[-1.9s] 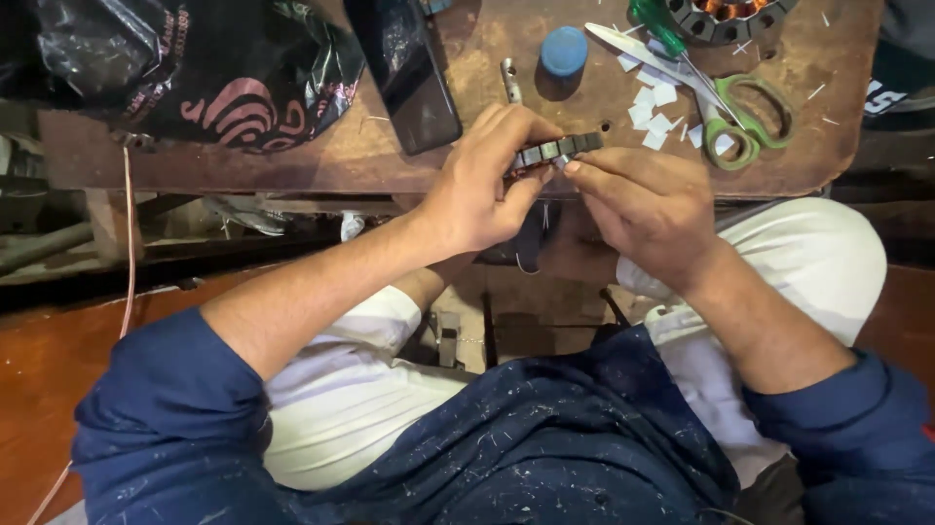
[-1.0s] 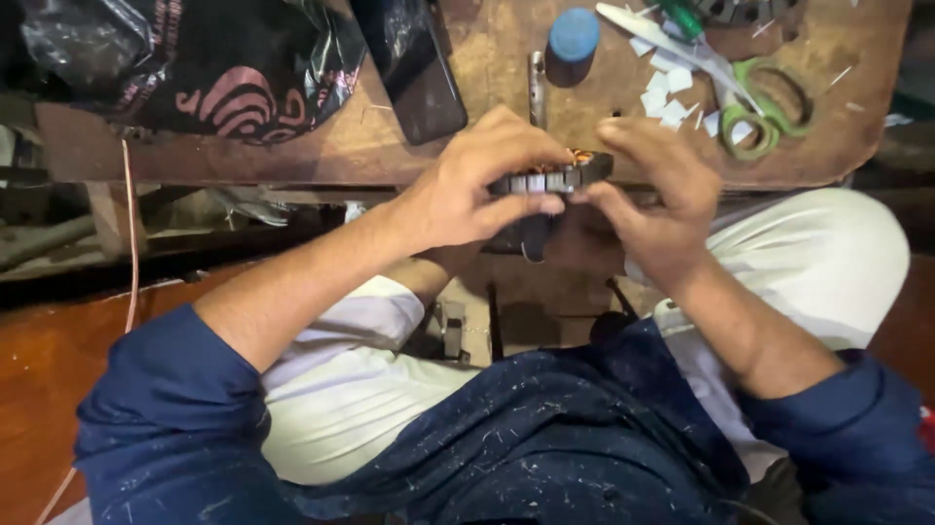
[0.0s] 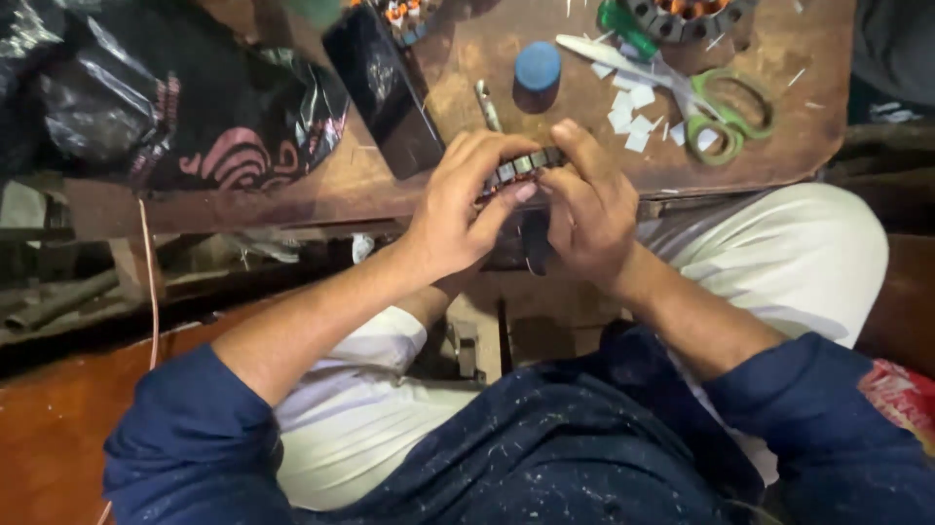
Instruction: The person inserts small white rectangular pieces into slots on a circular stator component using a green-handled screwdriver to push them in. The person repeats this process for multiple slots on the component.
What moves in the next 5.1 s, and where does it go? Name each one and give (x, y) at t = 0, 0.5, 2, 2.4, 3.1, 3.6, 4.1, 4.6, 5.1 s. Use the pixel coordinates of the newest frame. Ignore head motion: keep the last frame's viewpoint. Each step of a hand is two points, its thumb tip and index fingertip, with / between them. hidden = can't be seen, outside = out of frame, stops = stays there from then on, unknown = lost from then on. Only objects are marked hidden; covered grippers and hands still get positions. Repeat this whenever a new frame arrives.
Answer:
copper-wound stator with metal shaft: (517, 171) (524, 209) (522, 216) (523, 216) (518, 214) (518, 170) (513, 170) (523, 168) (523, 167)
green-handled screwdriver: (637, 38) (637, 38) (723, 126) (687, 230) (662, 182) (726, 143) (626, 150) (676, 129) (624, 89)
left hand: (525, 199)/(527, 160) (528, 229)/(529, 195) (490, 255)/(525, 201) (486, 260)/(524, 197) (502, 244)/(532, 205) (503, 187)/(516, 149) (509, 188)/(516, 150) (505, 189)/(530, 146) (508, 182)/(529, 145)
right hand: (554, 186)/(553, 179) (555, 211)/(545, 182) (657, 162)/(677, 140) (609, 237)/(650, 212) (594, 206)/(623, 173) (627, 159)/(682, 129) (560, 177)/(567, 164) (592, 162)/(617, 146) (599, 159)/(589, 102)

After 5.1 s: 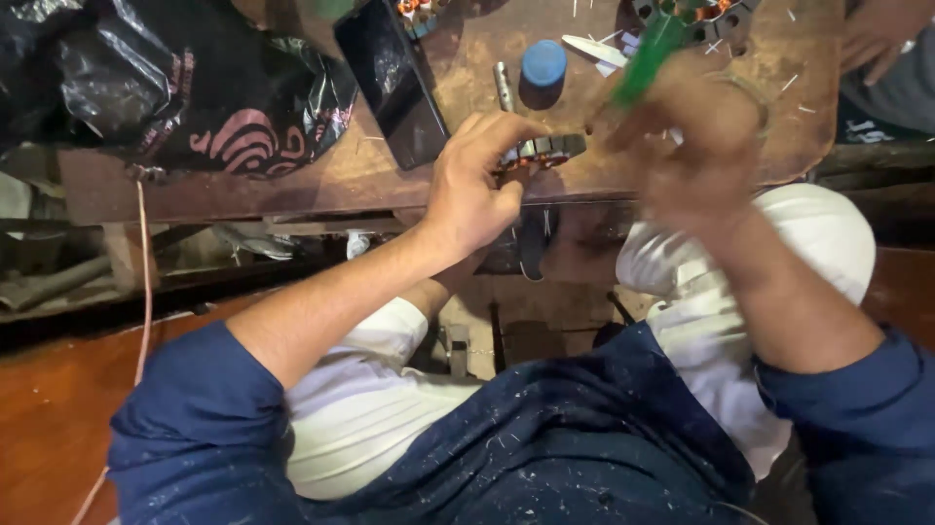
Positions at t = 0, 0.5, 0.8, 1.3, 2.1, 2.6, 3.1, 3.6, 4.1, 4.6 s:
copper-wound stator with metal shaft: (532, 152) (530, 151) (527, 155) (539, 145) (548, 150) (561, 153) (550, 153) (536, 160) (541, 155) (530, 161)
green-handled screwdriver: (640, 76) (643, 58) (646, 48) stops
green-handled scissors: (614, 57) (614, 57) (614, 57) (687, 90) (608, 185) (633, 167) (589, 65) stops
small white paper piece: hidden hidden (588, 179) (583, 125) (587, 114) (582, 115) (599, 139) (592, 153) (581, 146) (555, 177)
left hand: (516, 167)/(540, 129) (511, 169)/(532, 130) (507, 175)/(529, 129) (576, 141)/(571, 137) (571, 122)/(582, 96) (568, 123)/(582, 94) (578, 144)/(589, 112) (576, 149)/(583, 108) (578, 152)/(561, 81) (529, 181)/(537, 138)
right hand: (610, 145)/(604, 87) (644, 126)/(648, 95) (591, 209)/(584, 176) (682, 157)/(696, 97) (577, 273)/(613, 151) (619, 211)/(652, 116) (621, 145)/(609, 124) (611, 154)/(604, 137) (594, 162)/(595, 132) (569, 190)/(563, 178)

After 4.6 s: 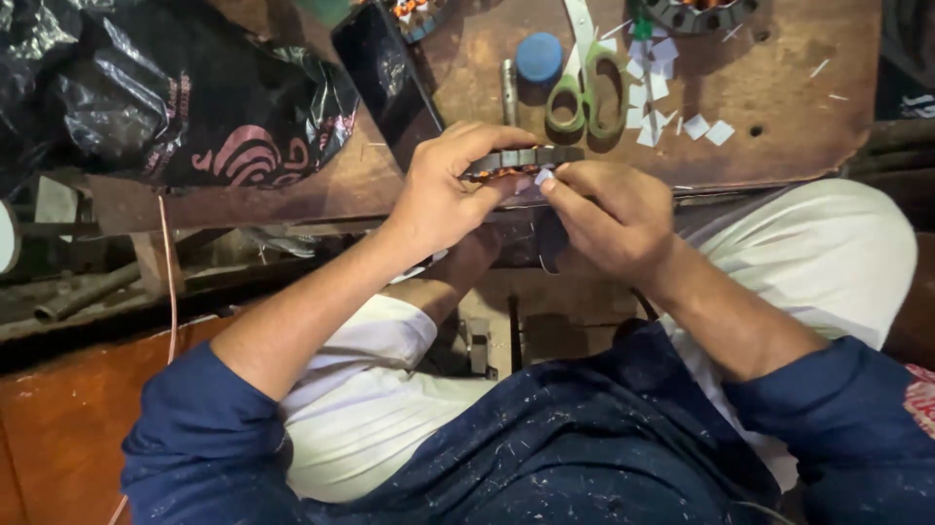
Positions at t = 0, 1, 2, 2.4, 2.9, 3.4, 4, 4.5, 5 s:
copper-wound stator with metal shaft: (520, 162) (517, 155) (520, 160) (522, 168) (520, 200) (526, 181) (537, 206) (529, 201) (524, 202)
small white paper piece: (544, 178) (531, 163) (539, 168) (535, 190) (531, 214) hidden hidden hidden hidden
left hand: (520, 182)/(526, 139) (516, 174)/(522, 137) (520, 168)/(531, 124) (537, 190)/(534, 145) (527, 251)/(516, 196) (530, 197)/(536, 152) (529, 220)/(541, 177) (510, 239)/(528, 209) (507, 235)/(527, 207)
right hand: (560, 190)/(549, 179) (551, 174)/(541, 166) (553, 163)/(541, 158) (569, 170)/(582, 140) (562, 225)/(547, 190) (560, 186)/(559, 177) (563, 207)/(562, 174) (555, 236)/(558, 204) (544, 233)/(551, 202)

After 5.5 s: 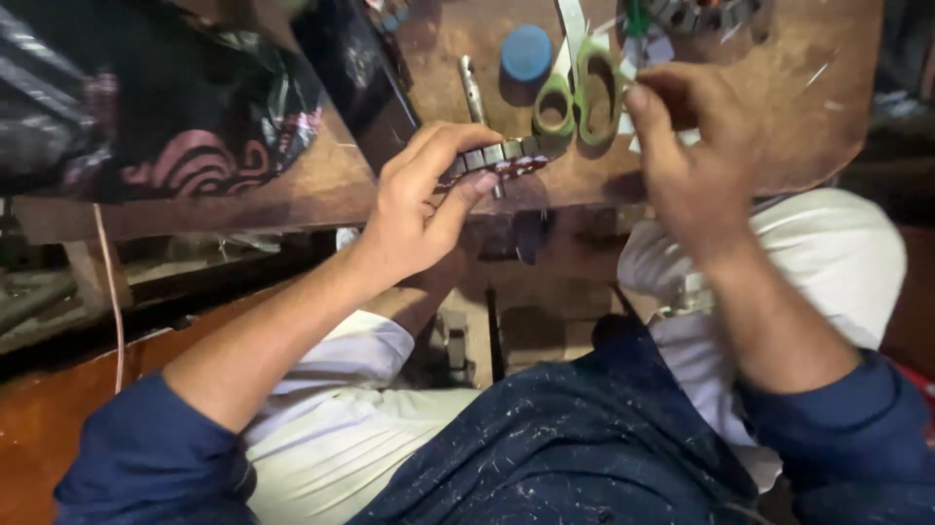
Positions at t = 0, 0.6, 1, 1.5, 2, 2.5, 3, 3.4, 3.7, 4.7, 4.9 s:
copper-wound stator with metal shaft: (492, 159) (504, 160) (510, 159) (498, 162) (510, 159) (500, 166) (509, 156) (504, 154) (503, 155) (500, 176) (499, 183)
green-handled screwdriver: (636, 23) (783, 78) (737, 164) (641, 156) (673, 122) (556, 212) (619, 33) stops
small white paper piece: (704, 144) (704, 144) (704, 144) (704, 144) (704, 144) (704, 144) (687, 159) (676, 169) (665, 178) (571, 177) (569, 170)
small white paper piece: (682, 137) (682, 137) (682, 137) (682, 137) (682, 137) (682, 137) (682, 137) (682, 137) (639, 189) hidden hidden
left hand: (479, 186)/(488, 144) (511, 173)/(506, 139) (497, 179)/(499, 132) (487, 186)/(512, 140) (495, 181)/(524, 137) (491, 185)/(524, 143) (490, 182)/(530, 137) (488, 179)/(519, 132) (495, 182)/(517, 132) (558, 194)/(555, 175) (552, 190)/(552, 167)
right hand: (630, 106)/(637, 93) (656, 124)/(674, 96) (614, 165)/(640, 143) (549, 170)/(569, 154) (585, 148)/(604, 132) (543, 183)/(536, 178) (695, 77)/(688, 60) (659, 203)/(673, 145) (664, 209)/(648, 179) (585, 167)/(577, 154) (576, 177)/(569, 150)

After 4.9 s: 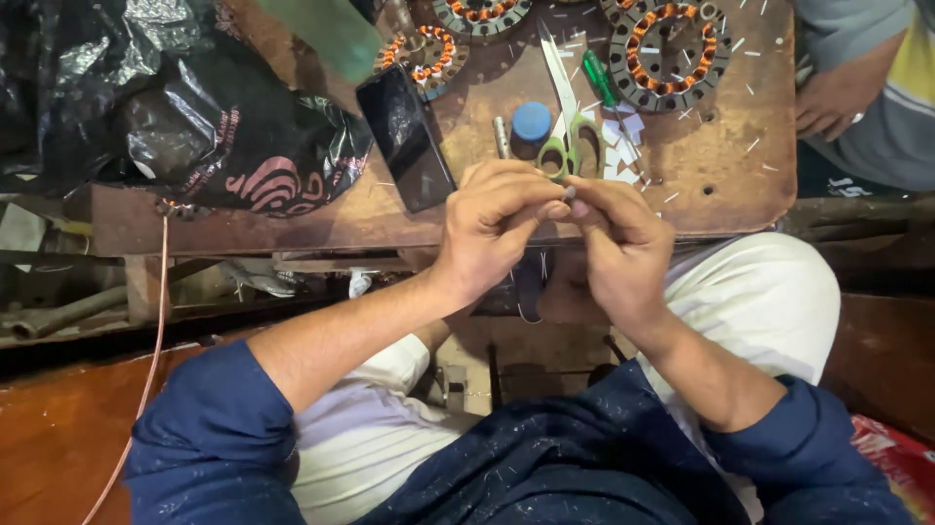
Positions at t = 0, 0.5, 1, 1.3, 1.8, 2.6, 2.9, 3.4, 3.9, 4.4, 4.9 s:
copper-wound stator with metal shaft: (514, 204) (522, 202) (528, 205) (527, 200) (522, 202) (522, 210) (529, 211) (528, 236) (525, 222) (530, 236) (537, 207)
small white paper piece: (570, 193) (566, 214) (546, 219) (539, 208) (534, 208) hidden hidden hidden hidden hidden hidden
left hand: (556, 211)/(556, 192) (521, 218)/(527, 179) (519, 224)/(532, 188) (517, 215)/(528, 189) (516, 221)/(531, 182) (524, 224)/(538, 185) (538, 239)/(542, 190) (519, 276)/(521, 227) (536, 234)/(538, 198) (527, 261)/(534, 226) (535, 234)/(538, 192)
right hand: (574, 205)/(569, 183) (578, 222)/(577, 211) (561, 226)/(558, 220) (556, 220)/(549, 209) (551, 219)/(543, 210) (558, 220)/(550, 210) (555, 227)/(551, 219) (562, 252)/(551, 225) (562, 224)/(561, 215) (552, 241)/(552, 216) (552, 221)/(551, 192)

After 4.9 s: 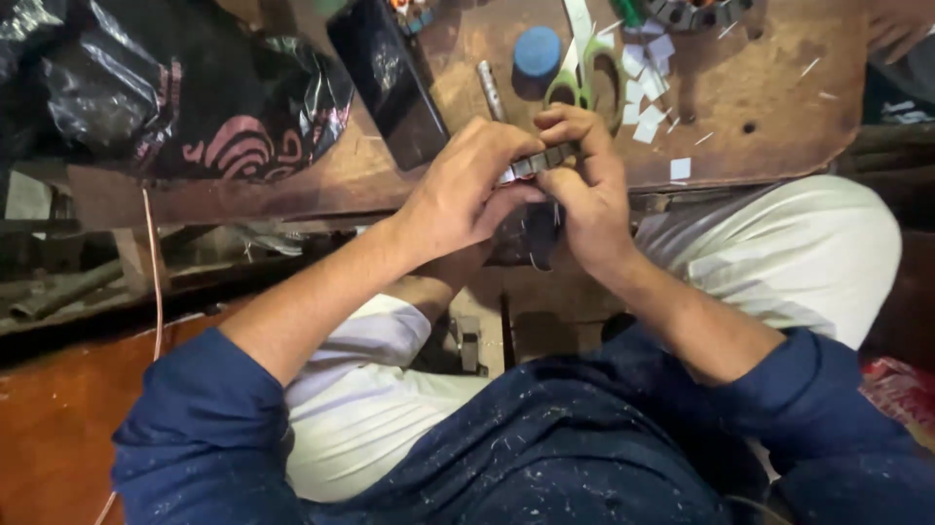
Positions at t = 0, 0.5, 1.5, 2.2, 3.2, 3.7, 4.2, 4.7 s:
copper-wound stator with metal shaft: (529, 165) (509, 157) (509, 157) (513, 152) (501, 161) (506, 132) (528, 144) (526, 148)
green-handled screwdriver: (631, 16) (606, 30) (632, 131) (620, 29) stops
small white paper piece: (679, 169) (679, 169) (679, 169) (679, 169) (679, 169) (643, 144) (604, 117) (598, 118)
left hand: (527, 196)/(527, 148) (510, 172)/(516, 134) (507, 170)/(527, 131) (504, 169)/(520, 134) (575, 179)/(584, 139) (581, 114)/(590, 102) (586, 127)/(605, 102) (587, 135)/(602, 112)
right hand: (547, 180)/(545, 147) (646, 83)/(654, 75) (558, 150)/(568, 143) (635, 159)/(648, 107) (633, 167)/(635, 157) (625, 197)/(616, 177) (627, 119)/(610, 103) (625, 122)/(620, 91)

